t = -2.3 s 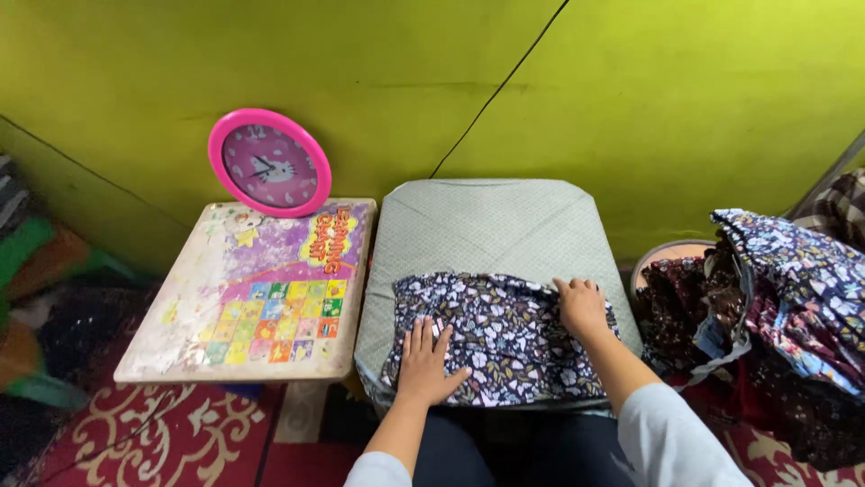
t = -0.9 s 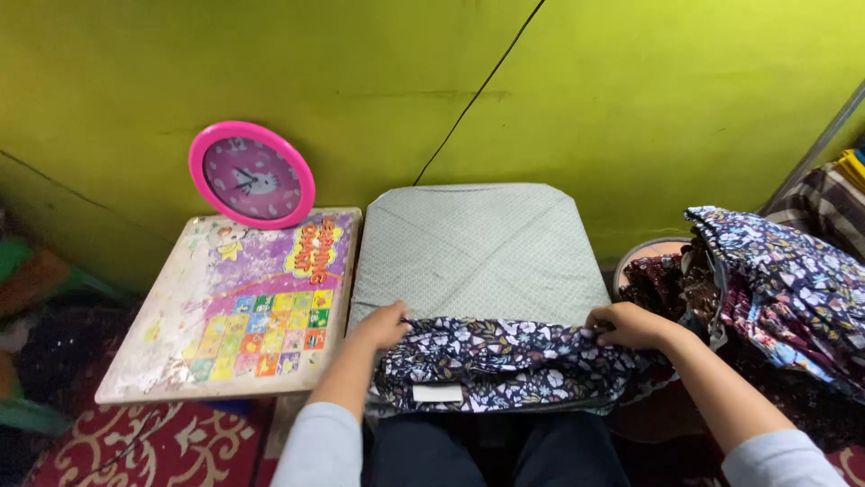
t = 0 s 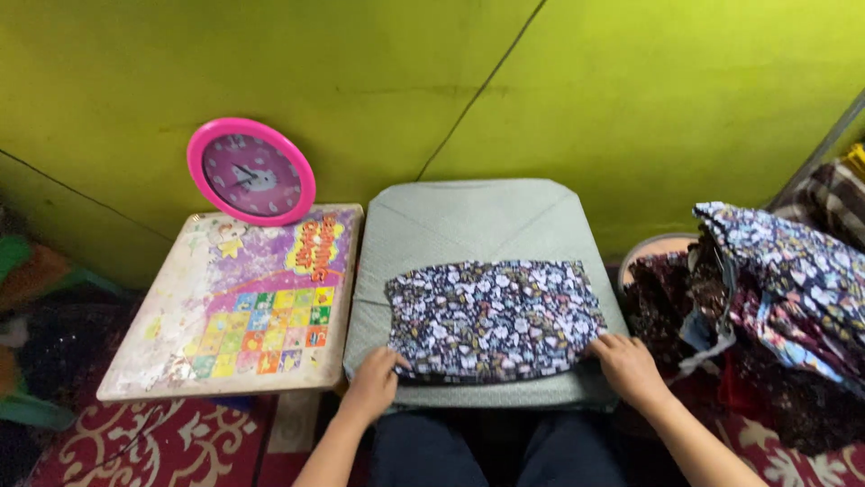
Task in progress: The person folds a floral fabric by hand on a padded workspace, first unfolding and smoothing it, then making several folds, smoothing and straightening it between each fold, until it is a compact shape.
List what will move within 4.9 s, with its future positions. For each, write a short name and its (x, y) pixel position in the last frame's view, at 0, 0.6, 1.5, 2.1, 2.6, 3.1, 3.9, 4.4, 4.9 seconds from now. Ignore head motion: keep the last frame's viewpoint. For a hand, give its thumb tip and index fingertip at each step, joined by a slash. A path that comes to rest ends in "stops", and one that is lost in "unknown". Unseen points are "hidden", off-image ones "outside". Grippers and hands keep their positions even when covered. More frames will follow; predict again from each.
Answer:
dark floral fabric garment: (495, 321) (486, 348) stops
left hand: (387, 376)/(402, 367) (397, 375)/(417, 350) (459, 363)/(442, 329) (460, 365)/(444, 332) (455, 357)/(439, 324) (450, 351)/(433, 325) (444, 367)/(417, 327) stops
right hand: (602, 357)/(594, 345) (563, 342)/(557, 321) (494, 343)/(518, 305) (540, 323)/(558, 295) (578, 409)/(563, 357) (574, 355)/(578, 357) (485, 364)/(498, 323) (485, 323)/(506, 292) (513, 309)/(538, 286)

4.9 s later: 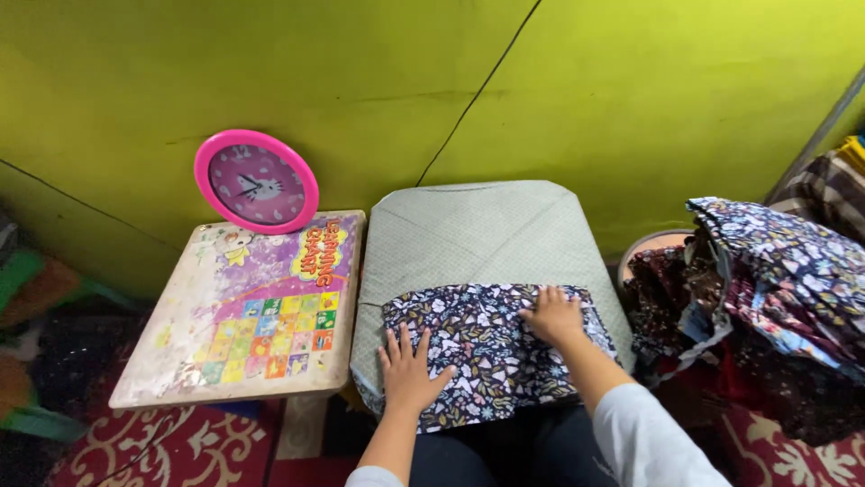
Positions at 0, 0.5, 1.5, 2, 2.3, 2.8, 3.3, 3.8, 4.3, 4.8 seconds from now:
dark floral fabric garment: (492, 350) (495, 351) (502, 348) (498, 349) (493, 349) (496, 346) (499, 352) (497, 353) (499, 360) (493, 285)
left hand: (453, 369)/(423, 330) (450, 369)/(423, 331) (502, 300)/(485, 288) (455, 365)/(432, 330) (453, 373)/(425, 330) (457, 371)/(427, 328) (475, 367)/(455, 326) (415, 335)/(416, 308) (414, 331)/(411, 318) (397, 262)/(402, 227)
right hand: (521, 310)/(545, 287) (534, 351)/(556, 321) (535, 322)/(498, 311) (588, 357)/(603, 317) (559, 349)/(560, 308) (514, 360)/(532, 318) (460, 370)/(470, 326) (555, 312)/(553, 291) (566, 300)/(550, 291) (598, 244)/(593, 231)

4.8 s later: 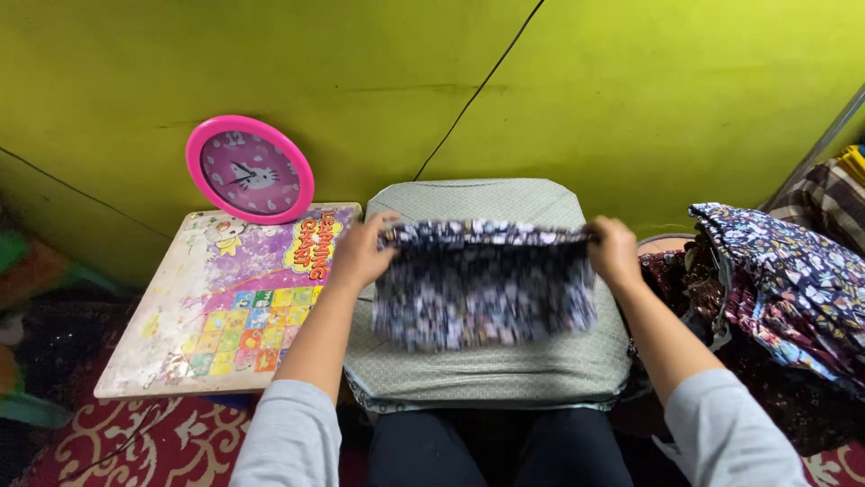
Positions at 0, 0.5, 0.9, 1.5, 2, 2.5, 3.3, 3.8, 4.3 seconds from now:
dark floral fabric garment: (485, 281) (490, 311) (492, 340) (490, 346) (489, 349) (487, 349) (490, 349) (497, 348) (487, 346)
left hand: (390, 256)/(396, 220) (389, 358)/(402, 346) (388, 399)/(392, 391) (460, 365)/(446, 333) (458, 369)/(445, 334) (460, 369)/(445, 335) (458, 360)/(445, 327) (408, 330)/(370, 303) (443, 369)/(418, 328)
right hand: (592, 244)/(587, 231) (582, 355)/(578, 341) (622, 374)/(600, 377) (479, 383)/(491, 334) (463, 365)/(486, 317) (548, 320)/(570, 289) (585, 354)/(578, 353) (442, 359)/(430, 346) (505, 349)/(526, 314)

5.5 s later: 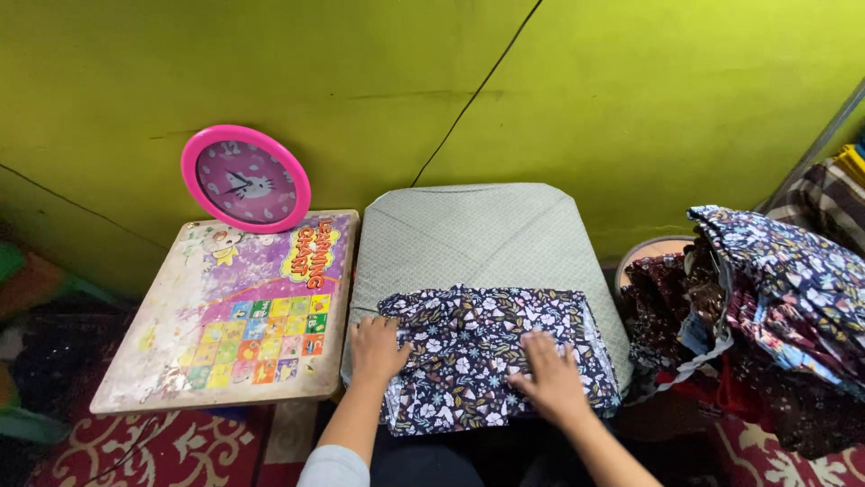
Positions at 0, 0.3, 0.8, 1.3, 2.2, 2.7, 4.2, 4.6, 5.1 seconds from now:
left hand: (408, 344)/(391, 323) (454, 335)/(448, 343) (466, 338)/(446, 306) (442, 375)/(418, 331) (404, 335)/(419, 300) (405, 318)/(407, 311) (413, 389)/(405, 388) (462, 379)/(440, 339) (459, 378)/(437, 339)
right hand: (506, 373)/(526, 331) (512, 363)/(514, 335) (585, 368)/(600, 335) (447, 391)/(466, 336) (560, 313)/(546, 294) (577, 319)/(570, 313) (588, 379)/(595, 369) (458, 393)/(468, 346) (506, 357)/(528, 320)

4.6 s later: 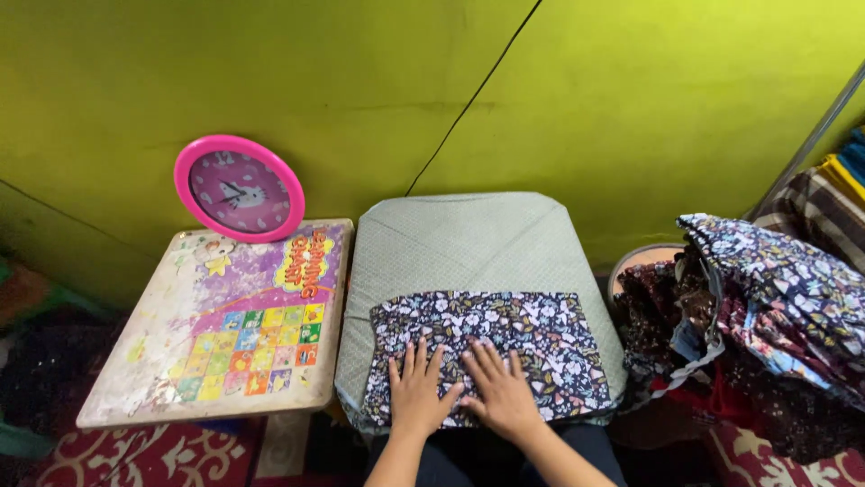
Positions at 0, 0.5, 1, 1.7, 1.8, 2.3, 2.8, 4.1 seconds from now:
left hand: (460, 386)/(437, 345) (457, 384)/(434, 345) (461, 388)/(438, 348) (460, 385)/(436, 347) (459, 387)/(436, 348) (391, 348)/(372, 323) (439, 382)/(412, 345) (428, 375)/(406, 339)
right hand: (457, 399)/(466, 352) (504, 362)/(524, 325) (523, 323)/(543, 294) (591, 408)/(582, 395) (594, 404)/(590, 394) (422, 407)/(417, 397) (495, 361)/(511, 324) (519, 375)/(535, 341)

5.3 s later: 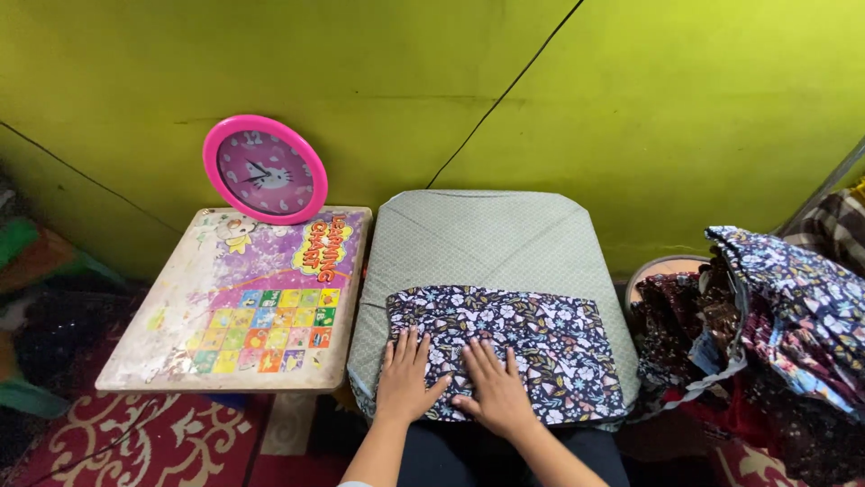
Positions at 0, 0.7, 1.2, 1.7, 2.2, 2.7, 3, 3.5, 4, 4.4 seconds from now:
dark floral fabric garment: (501, 353) (492, 361) (491, 358) (496, 350) (500, 351) (497, 352) (500, 353) (498, 353) (486, 354) (462, 357)
left hand: (447, 377)/(422, 336) (476, 371)/(456, 324) (453, 366)/(419, 321) (445, 365)/(418, 330) (437, 360)/(419, 329) (452, 380)/(442, 341) (455, 395)/(470, 359) (469, 400)/(466, 377) (504, 387)/(480, 337) (455, 346)/(451, 318)
right hand: (448, 399)/(465, 346) (483, 375)/(499, 332) (558, 354)/(577, 321) (610, 412)/(596, 401) (485, 376)/(470, 374) (486, 394)/(493, 353) (481, 358)/(496, 321) (503, 355)/(524, 319) (577, 374)/(596, 355) (510, 343)/(510, 309)

